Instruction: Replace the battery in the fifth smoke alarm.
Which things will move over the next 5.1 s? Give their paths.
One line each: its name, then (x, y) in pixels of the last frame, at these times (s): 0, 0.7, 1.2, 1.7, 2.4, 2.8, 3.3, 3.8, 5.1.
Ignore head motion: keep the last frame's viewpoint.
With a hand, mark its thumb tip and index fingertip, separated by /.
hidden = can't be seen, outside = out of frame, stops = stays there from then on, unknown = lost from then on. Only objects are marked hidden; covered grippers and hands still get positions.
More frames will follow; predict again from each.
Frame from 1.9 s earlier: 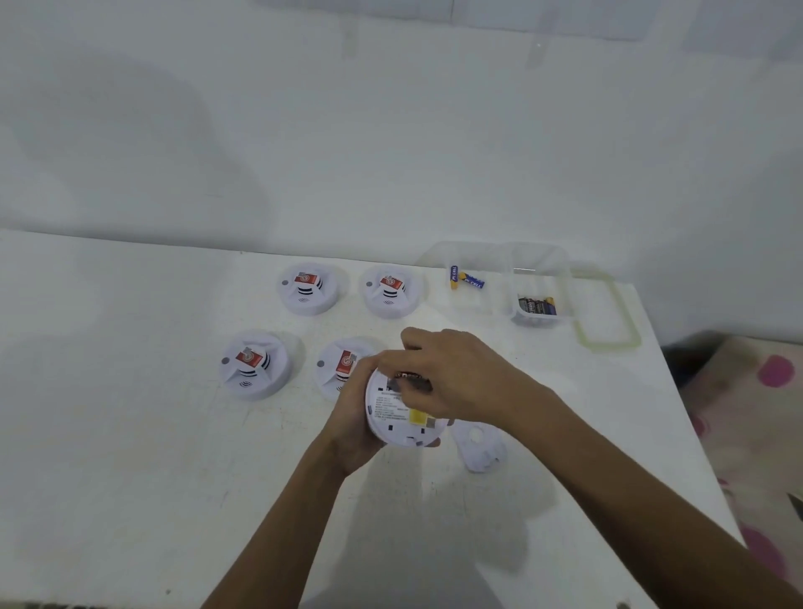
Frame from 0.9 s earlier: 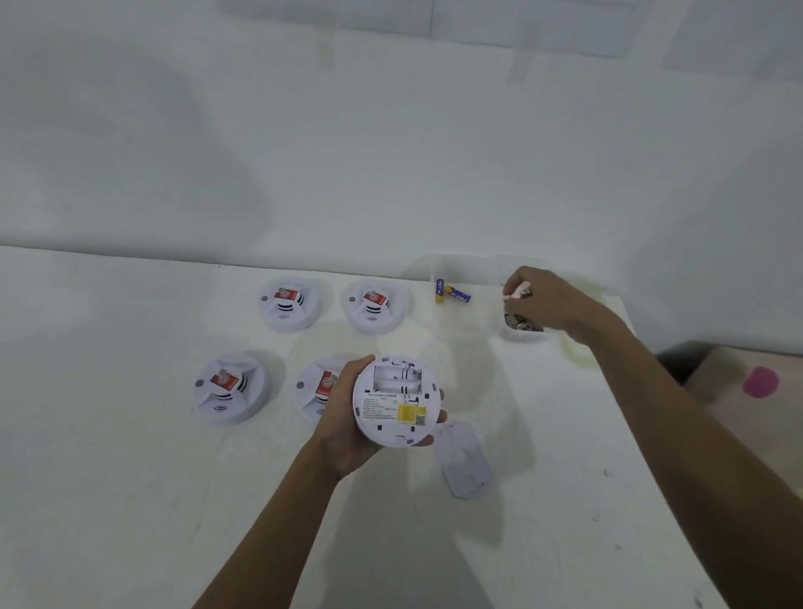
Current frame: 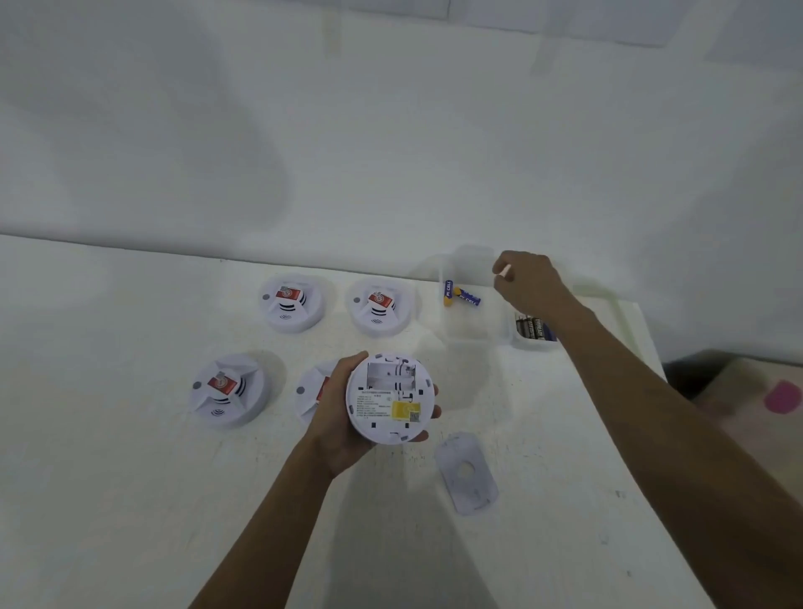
white round smoke alarm: (390, 398) (378, 389) (379, 392) (376, 395) (380, 410) (383, 418) (376, 415) stops
blue and yellow AA battery: (448, 293) (448, 293) (444, 297) (429, 318) (385, 378) (378, 386) (370, 396) stops
blue and yellow AA battery: (467, 296) hidden hidden hidden (431, 374) (424, 368) (415, 360) (415, 370) (375, 400)
left hand: (379, 362)/(424, 370) (362, 354)/(409, 361) (364, 357)/(410, 365) (363, 359)/(410, 366) (357, 386)/(397, 375) (353, 364)/(395, 380) (364, 371)/(388, 380) (358, 388)/(395, 372) (351, 408)/(386, 381)
right hand: (502, 276)/(498, 275) (461, 298)/(458, 287) (448, 311)/(444, 289) (463, 300)/(465, 298) (391, 373)/(389, 361) (380, 394)/(368, 382) (398, 384)/(364, 368) (395, 372)/(403, 352) (398, 398)/(413, 386)

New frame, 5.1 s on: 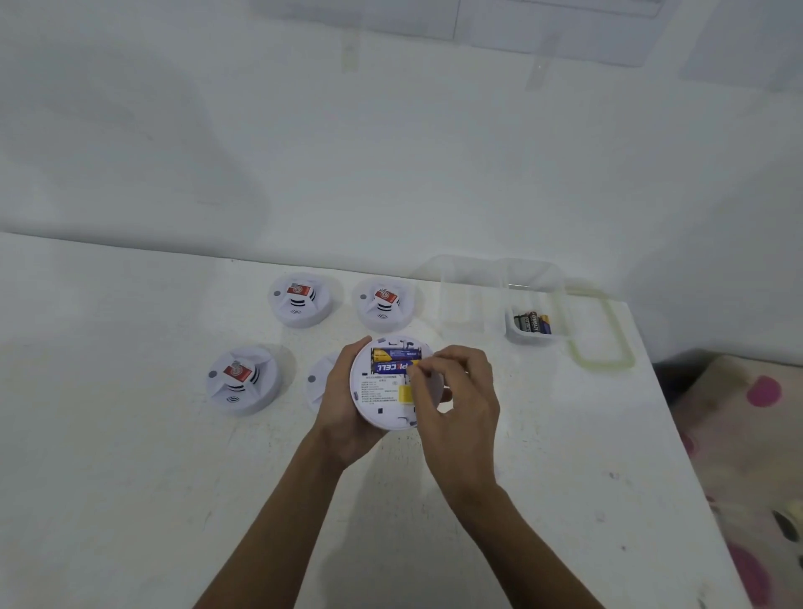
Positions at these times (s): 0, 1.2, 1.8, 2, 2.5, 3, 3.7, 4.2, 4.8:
white round smoke alarm: (393, 382) (387, 389) (386, 393) (385, 394) (388, 396) (388, 395) (386, 393) (379, 391) (411, 384)
white oblong mounting plate: hidden hidden (468, 429) (473, 410) (411, 387) (396, 393) (392, 389) (385, 390) hidden
blue and yellow AA battery: (395, 354) (387, 363) (387, 365) (385, 366) (381, 369) hidden hidden hidden hidden
blue and yellow AA battery: (394, 367) (387, 375) (386, 379) (385, 380) (381, 383) hidden hidden hidden hidden
left hand: (373, 373)/(400, 356) (364, 370)/(394, 356) (386, 361)/(428, 368) (384, 361)/(428, 368) (363, 355)/(394, 361) (360, 363)/(397, 367) (364, 361)/(404, 363) (355, 344)/(391, 353) (385, 352)/(396, 353)
right hand: (410, 375)/(423, 365) (433, 378)/(430, 371) (457, 438)/(473, 429) (472, 416)/(485, 428) (379, 398)/(416, 359) (367, 393)/(394, 364) (368, 378)/(399, 368) (388, 380)/(387, 364) (417, 386)/(416, 365)

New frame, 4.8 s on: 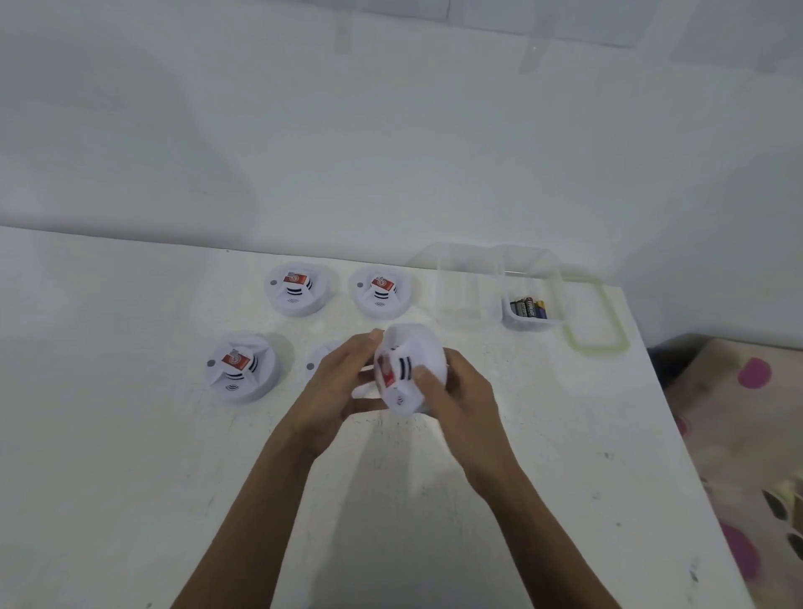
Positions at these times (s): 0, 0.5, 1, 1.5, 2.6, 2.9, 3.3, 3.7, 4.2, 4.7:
left hand: (383, 336)/(394, 337) (389, 366)/(396, 338) (387, 367)/(395, 342) (385, 367)/(394, 342) (381, 370)/(391, 342) (384, 370)/(392, 343) (387, 370)/(393, 343) (380, 372)/(392, 343) stops
right hand: (415, 369)/(414, 349) (451, 371)/(443, 349) (446, 372)/(441, 348) (445, 373)/(440, 349) (446, 369)/(441, 346) (444, 370)/(441, 347) (444, 373)/(441, 349) (444, 373)/(441, 350) stops

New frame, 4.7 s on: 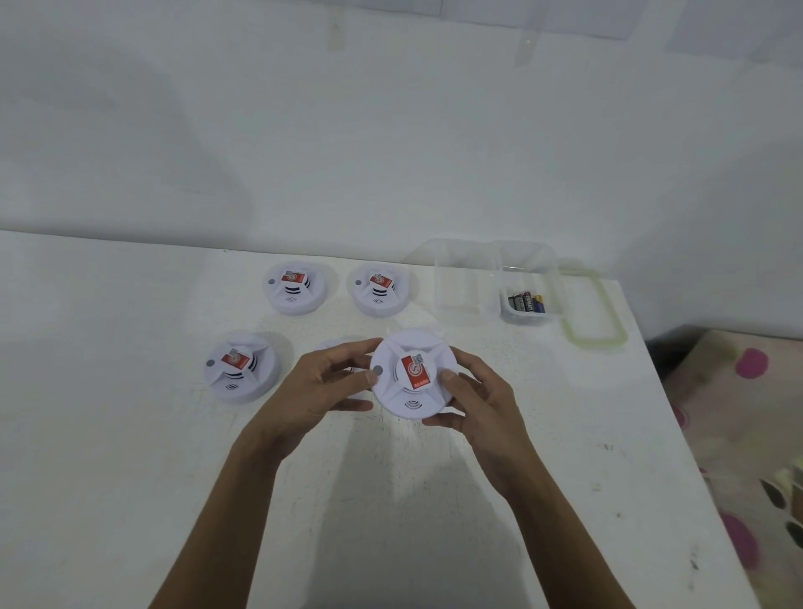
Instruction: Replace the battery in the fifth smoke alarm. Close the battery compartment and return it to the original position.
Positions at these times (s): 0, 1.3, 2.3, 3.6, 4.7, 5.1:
white round smoke alarm: (414, 373) (217, 301) (192, 291) stops
clear plastic container: (464, 278) (464, 278) (464, 278) (462, 280) (461, 402) (430, 441)
clear lid with green rim: (591, 306) (591, 306) (591, 306) (591, 306) (617, 313) (441, 438)
left hand: (379, 370)/(389, 342) (162, 298)/(170, 288) (147, 294)/(149, 280) (471, 301)/(435, 298) (422, 407)/(432, 390) (381, 435)/(377, 399)
right hand: (441, 372)/(437, 350) (244, 305)/(238, 291) (218, 293)/(225, 279) (618, 322)/(636, 314) (637, 364)/(635, 353) (525, 468)/(495, 434)

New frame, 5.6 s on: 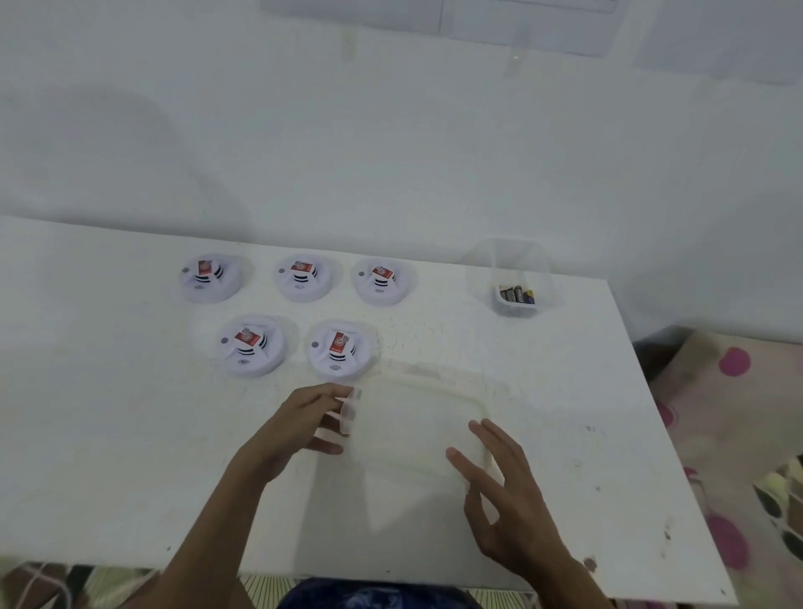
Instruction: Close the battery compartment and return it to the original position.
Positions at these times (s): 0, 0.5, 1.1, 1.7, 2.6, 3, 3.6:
clear plastic container: (412, 427) (415, 433) (415, 426) (418, 427) (422, 422) (419, 423) (427, 410)
clear lid with green rim: (415, 426) (416, 432) (418, 425) (419, 427) (423, 422) (419, 424) (426, 412)
left hand: (337, 402)/(360, 400) (357, 409)/(364, 395) (361, 398)/(360, 375) (371, 407)/(361, 391) (385, 403)/(380, 389) (390, 414)/(382, 392) (418, 489)/(403, 380)
right hand: (473, 481)/(449, 450) (458, 456)/(455, 438) (458, 444)/(454, 430) (458, 429)/(468, 410) (456, 410)/(463, 408) (454, 414)/(455, 425) (438, 479)/(449, 400)

